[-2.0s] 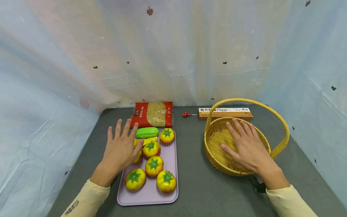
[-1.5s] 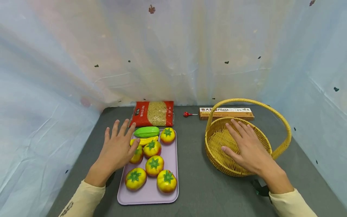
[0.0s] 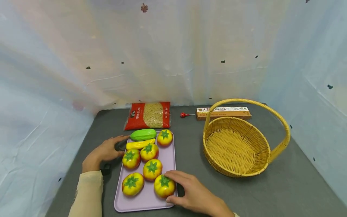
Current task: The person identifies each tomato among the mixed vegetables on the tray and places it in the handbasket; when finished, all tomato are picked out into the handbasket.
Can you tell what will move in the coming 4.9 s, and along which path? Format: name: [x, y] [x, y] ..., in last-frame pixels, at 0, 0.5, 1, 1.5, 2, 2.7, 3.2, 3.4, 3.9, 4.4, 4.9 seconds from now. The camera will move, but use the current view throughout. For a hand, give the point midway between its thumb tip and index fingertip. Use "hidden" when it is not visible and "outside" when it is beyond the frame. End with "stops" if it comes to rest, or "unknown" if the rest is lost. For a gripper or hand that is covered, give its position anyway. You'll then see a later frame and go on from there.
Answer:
yellow-red tomato: [164, 186] [161, 189] [188, 159] [213, 142] [214, 149] stops
yellow-red tomato: [152, 169] [152, 169] [152, 169] [152, 169] [152, 169] [152, 169] [152, 170] [152, 172] [151, 176] [175, 167] [218, 153]
right hand: [162, 189] [158, 191] [187, 161] [214, 143] [215, 144] [169, 156] [152, 165] [152, 167] [150, 175] [176, 164] [222, 153]

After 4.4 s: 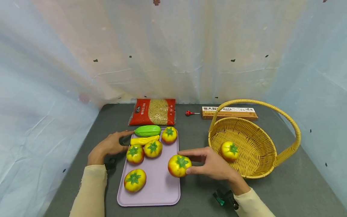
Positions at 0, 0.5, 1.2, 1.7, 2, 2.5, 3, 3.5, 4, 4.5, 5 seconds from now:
yellow-red tomato: [179, 166] [223, 153] [229, 155] [227, 155] [223, 151] stops
yellow-red tomato: [169, 135] [169, 135] [169, 135] [169, 135] [169, 135] [169, 135] [169, 135] [169, 136] [170, 144] [169, 146] [170, 150]
right hand: [181, 163] [227, 154] [231, 153] [227, 153] [221, 145] [189, 143] [166, 129] [164, 129] [167, 142] [167, 144] [168, 149]

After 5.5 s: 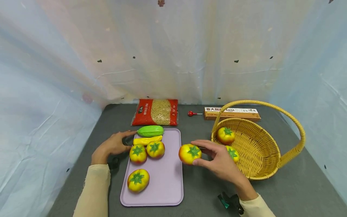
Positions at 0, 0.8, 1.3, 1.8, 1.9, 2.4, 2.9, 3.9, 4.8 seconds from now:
yellow-red tomato: [190, 154] [239, 161] [232, 158] [233, 152] [225, 135] stops
yellow-red tomato: [156, 149] [156, 149] [156, 149] [156, 149] [156, 149] [156, 149] [156, 149] [158, 149] [202, 153]
right hand: [189, 153] [239, 158] [230, 157] [222, 147] [218, 145] [188, 142] [165, 143] [157, 148] [204, 152]

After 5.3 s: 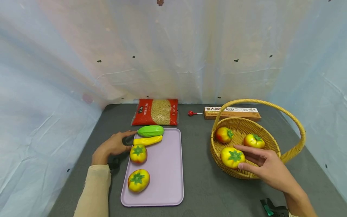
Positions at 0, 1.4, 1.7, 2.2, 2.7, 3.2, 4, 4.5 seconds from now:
yellow-red tomato: [233, 157] [223, 150] stops
yellow-red tomato: [139, 180] [139, 180] [139, 180] [139, 180] [139, 180] [138, 182] [161, 180] [199, 166]
right hand: [235, 156] [222, 150] [216, 144] [178, 156] [144, 175] [137, 180] [160, 178] [201, 164]

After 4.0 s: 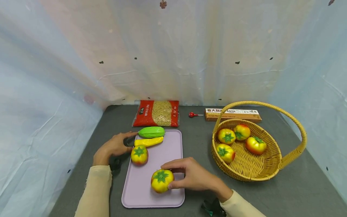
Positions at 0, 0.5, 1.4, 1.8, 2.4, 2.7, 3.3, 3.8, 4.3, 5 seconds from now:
yellow-red tomato: [162, 181] [201, 167] [238, 161] [231, 158] stops
right hand: [162, 179] [202, 165] [239, 159] [230, 157] [226, 150] [220, 147] [175, 148] [145, 157] [136, 156] [139, 159]

